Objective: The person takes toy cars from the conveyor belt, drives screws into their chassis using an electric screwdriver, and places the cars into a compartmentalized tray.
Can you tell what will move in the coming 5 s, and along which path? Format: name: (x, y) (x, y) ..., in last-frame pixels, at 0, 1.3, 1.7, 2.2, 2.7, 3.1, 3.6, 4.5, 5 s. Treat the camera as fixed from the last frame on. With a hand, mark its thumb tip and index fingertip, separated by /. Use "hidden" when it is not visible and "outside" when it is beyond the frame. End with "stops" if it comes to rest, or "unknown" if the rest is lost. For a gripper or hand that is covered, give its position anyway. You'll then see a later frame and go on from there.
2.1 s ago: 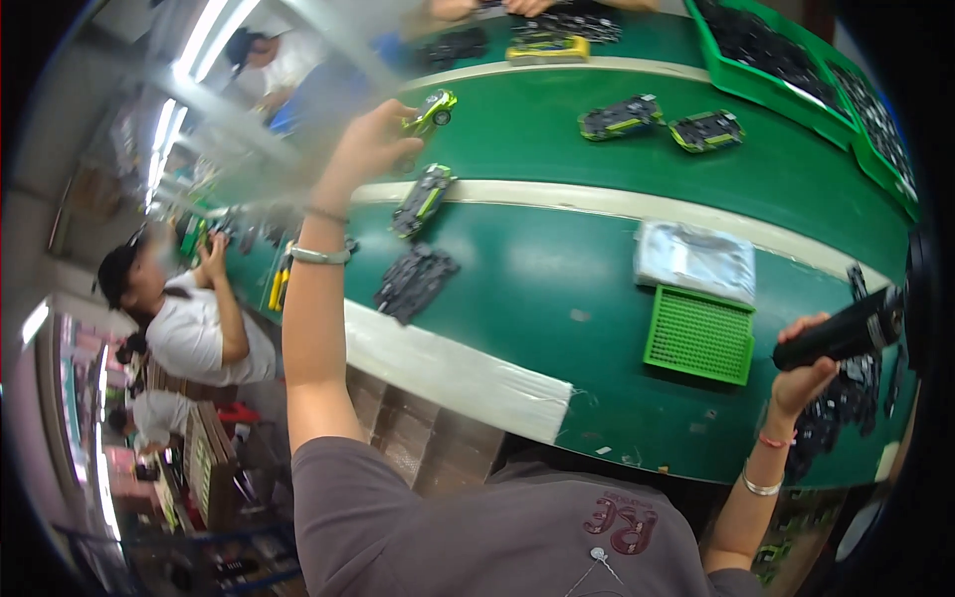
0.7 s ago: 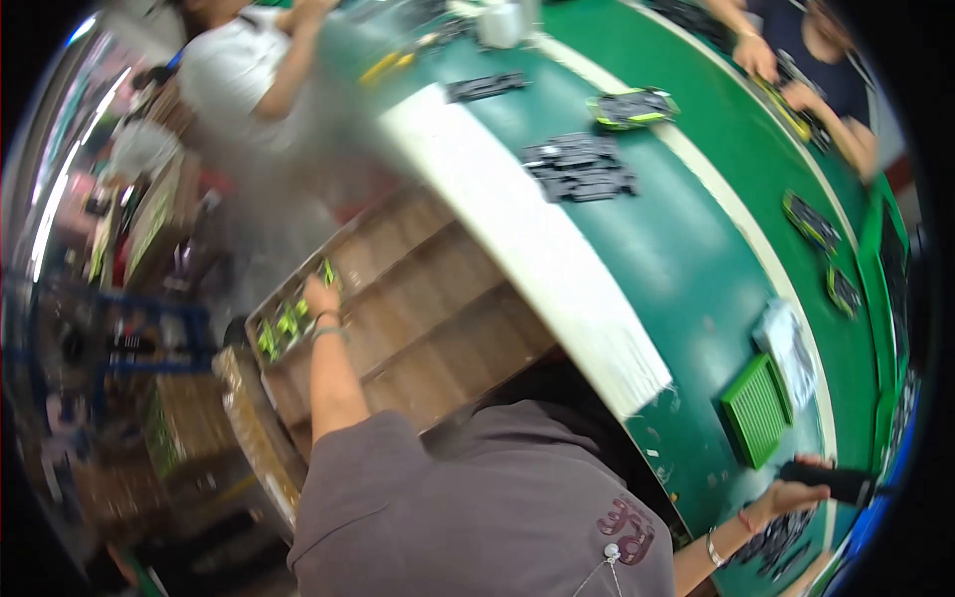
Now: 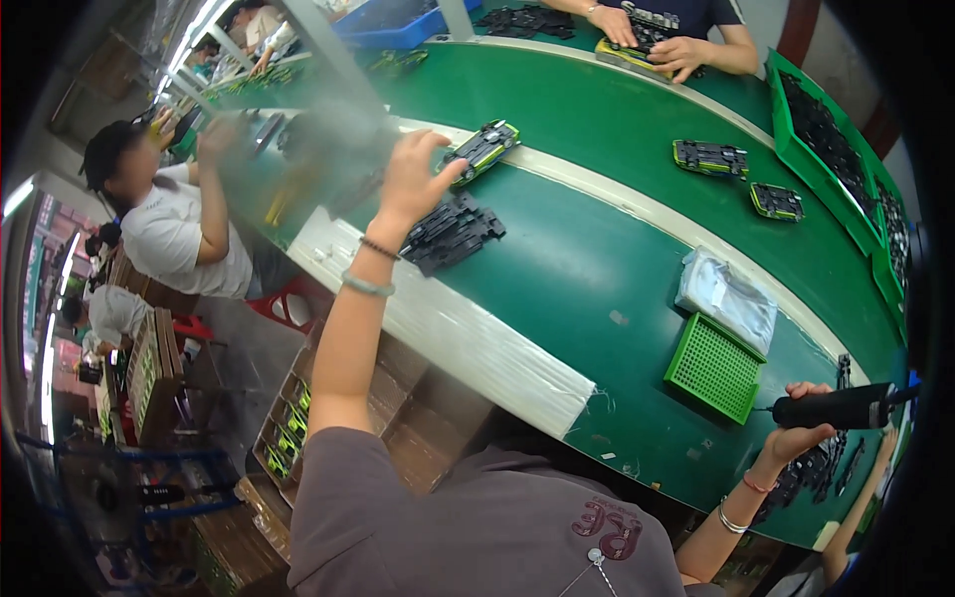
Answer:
black electric screwdriver: (836, 407) (842, 392) (808, 337) (800, 341) (860, 355) (865, 312) (852, 284) (812, 341) (801, 335)
lime green toy car: (480, 152) (723, 299) (729, 301) (732, 303) (728, 302) (725, 304) (725, 303) stops
left hand: (462, 161)/(445, 143) (716, 314)/(737, 292) stops
right hand: (831, 436)/(816, 389) (829, 476)/(807, 352) (806, 404)/(749, 320) (777, 399)/(725, 317) (853, 442)/(825, 312) (865, 360)/(826, 286) (854, 317)/(809, 276) (806, 415)/(754, 322) (787, 390)/(731, 314)

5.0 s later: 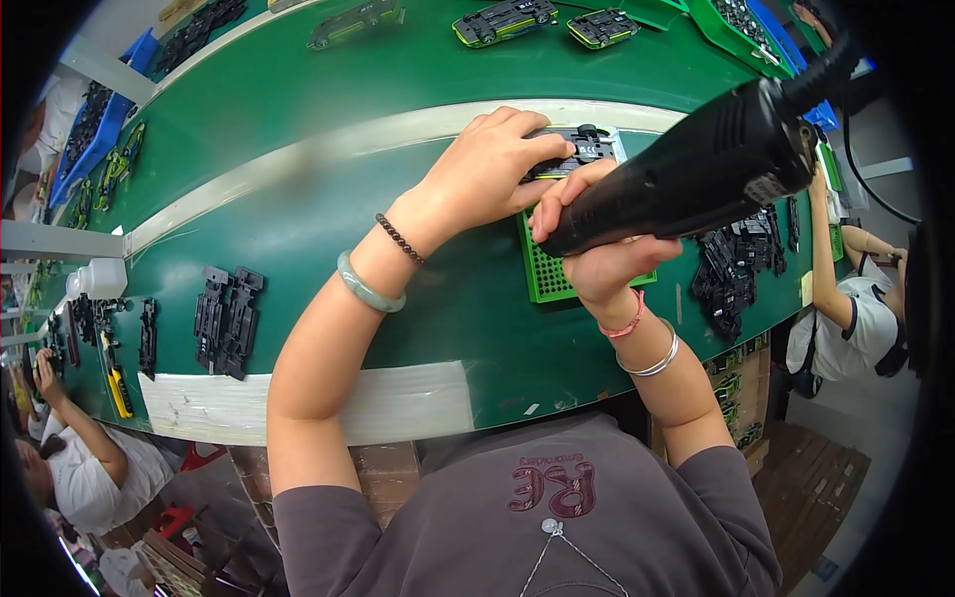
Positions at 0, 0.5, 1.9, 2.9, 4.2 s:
black electric screwdriver: (683, 175) (754, 123) (762, 93) (753, 227) (742, 199)
lime green toy car: (563, 154) (541, 152) (522, 136) (499, 67) (280, 504)
left hand: (550, 185)/(562, 150) (494, 184)/(499, 118) (472, 153)/(475, 99) (494, 89)/(498, 50) (259, 497)/(261, 506)
right hand: (702, 261)/(566, 191) (811, 244)/(650, 90) (785, 183)/(641, 78) (763, 279)/(703, 214) (757, 240)/(697, 184)

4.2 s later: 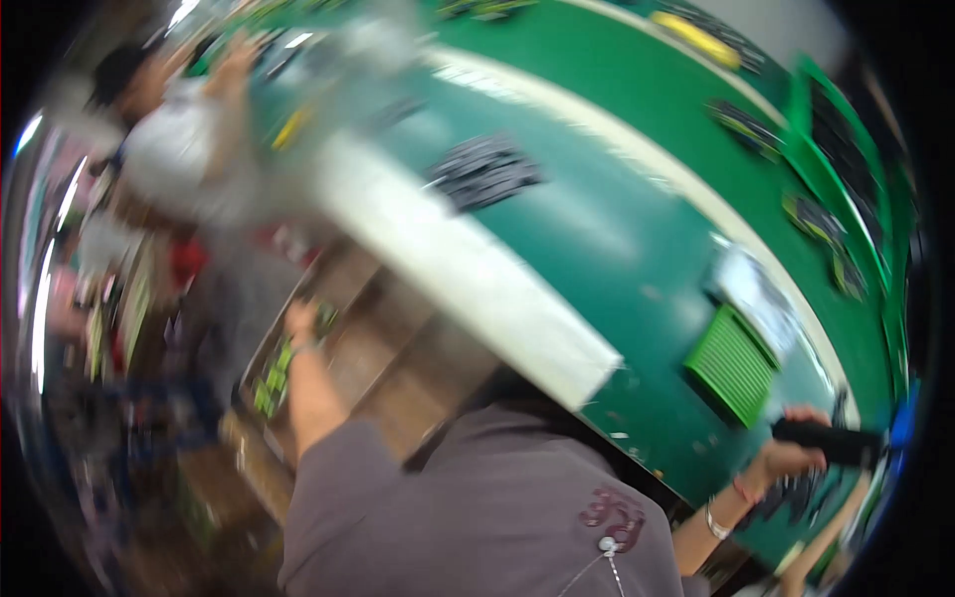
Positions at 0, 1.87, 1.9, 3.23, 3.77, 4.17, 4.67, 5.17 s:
black electric screwdriver: (830, 440) (828, 459) (828, 459) (835, 451) (822, 451) (831, 460) (836, 462) (826, 413)
lime green toy car: (813, 219) (774, 312) (775, 311) (772, 310) (770, 317) (759, 301) (768, 307) (774, 311)
left hand: (313, 297)/(305, 303) (758, 315)/(789, 305) (760, 314)/(792, 305) (758, 320)/(780, 316) (778, 332)/(778, 315) (782, 332)/(781, 295) (784, 329)/(794, 289) (759, 323)/(786, 313)
right hand: (817, 471)/(815, 409) (806, 477)/(799, 421) (806, 477)/(799, 421) (813, 489)/(803, 422) (801, 481)/(793, 419) (808, 496)/(802, 424) (811, 507)/(816, 425) (795, 480)/(788, 360)

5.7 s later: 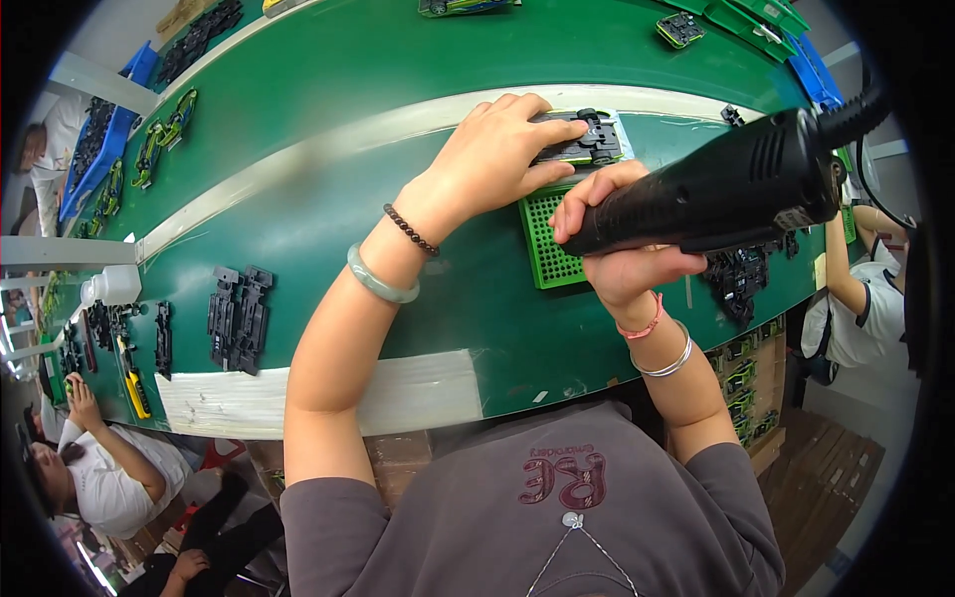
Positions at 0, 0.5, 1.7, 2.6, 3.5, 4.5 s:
black electric screwdriver: (704, 191) (775, 180) (690, 54) (694, 167) (693, 170) (819, 255)
left hand: (561, 168)/(579, 130) (555, 171)/(581, 129) (555, 173)/(579, 135) (552, 166)/(580, 129) (554, 167)/(580, 129) (606, 221)/(597, 203)
right hand: (722, 280)/(594, 189) (800, 277)/(665, 147) (727, 73)/(628, 74) (728, 262)/(588, 183) (727, 264)/(586, 182) (808, 365)/(762, 188)

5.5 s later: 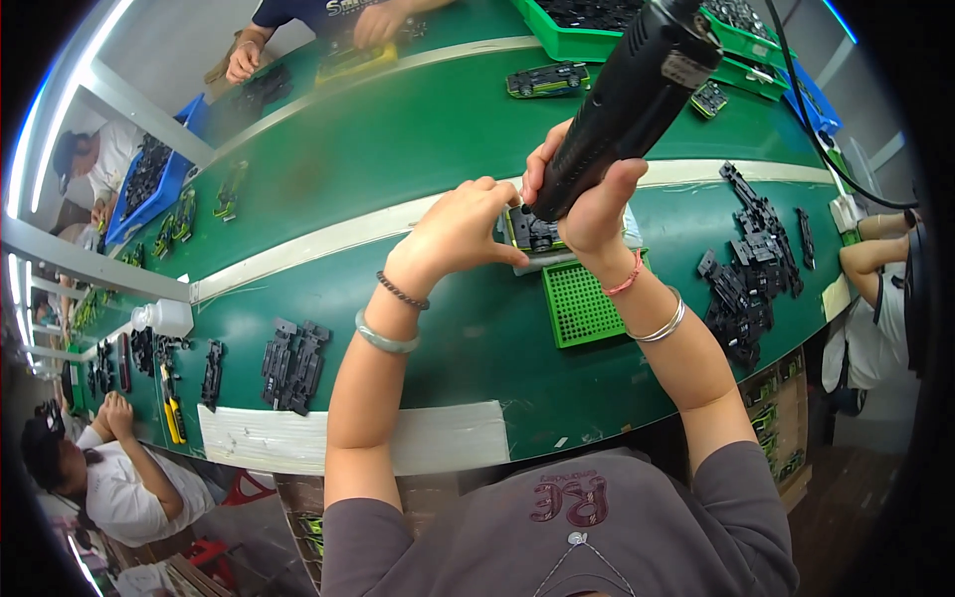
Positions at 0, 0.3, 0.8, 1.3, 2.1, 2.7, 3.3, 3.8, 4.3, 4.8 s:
black electric screwdriver: (627, 112) (583, 101) (542, 107) (574, 109) (756, 241) (758, 243) (754, 242) (742, 229) (749, 231) (754, 247)
lime green toy car: (564, 228) (562, 224) (566, 227) (559, 223) (344, 167) (527, 125) (320, 190) (238, 496) (313, 502) (307, 497)
left hand: (518, 259)/(513, 202) (522, 258)/(518, 203) (523, 260)/(511, 210) (521, 258)/(517, 205) (356, 179)/(350, 146) (542, 102)/(538, 90) (319, 212)/(321, 181) (247, 498)/(226, 489) (299, 480)/(302, 490) (277, 506)/(275, 507)
right hand: (651, 171)/(546, 158) (608, 164)/(519, 159) (555, 149)/(506, 180) (609, 168)/(527, 164) (763, 276)/(714, 236) (769, 284)/(723, 229) (769, 271)/(724, 221) (768, 239)/(716, 204) (781, 248)/(735, 204) (764, 276)/(735, 210)

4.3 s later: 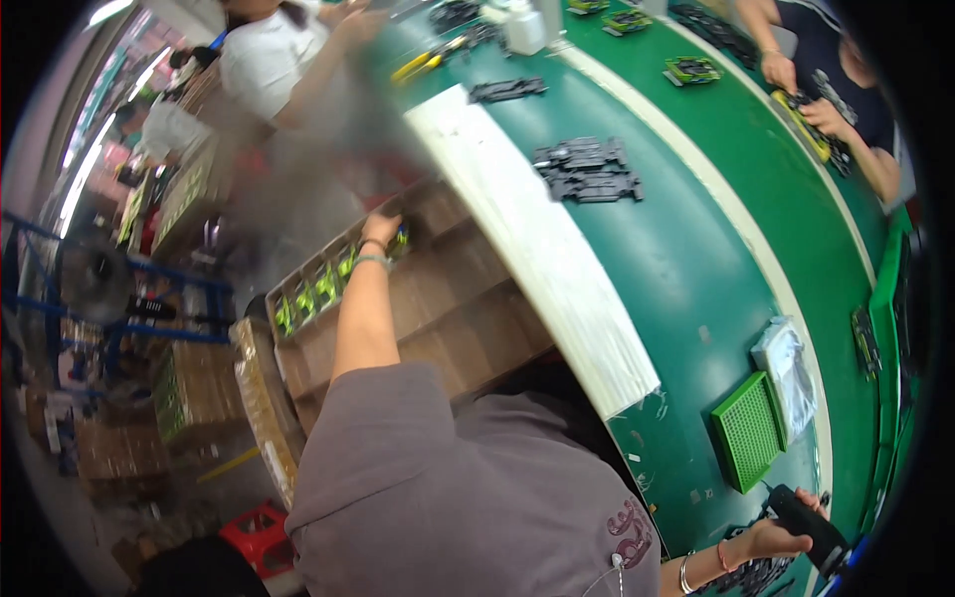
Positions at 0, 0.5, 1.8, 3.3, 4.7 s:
black electric screwdriver: (807, 527) (803, 534) (815, 523) (834, 534) (870, 440)
lime green toy car: hidden (427, 125) (745, 307) (782, 383) (779, 382)
left hand: (409, 217)/(399, 224) (375, 206)/(371, 204) (753, 332)/(788, 296) (779, 391)/(801, 378) (776, 388)/(800, 379)
right hand: (805, 556)/(819, 508) (792, 550)/(818, 508) (814, 487)/(837, 521) (813, 562)/(837, 491) (861, 465)/(848, 408)

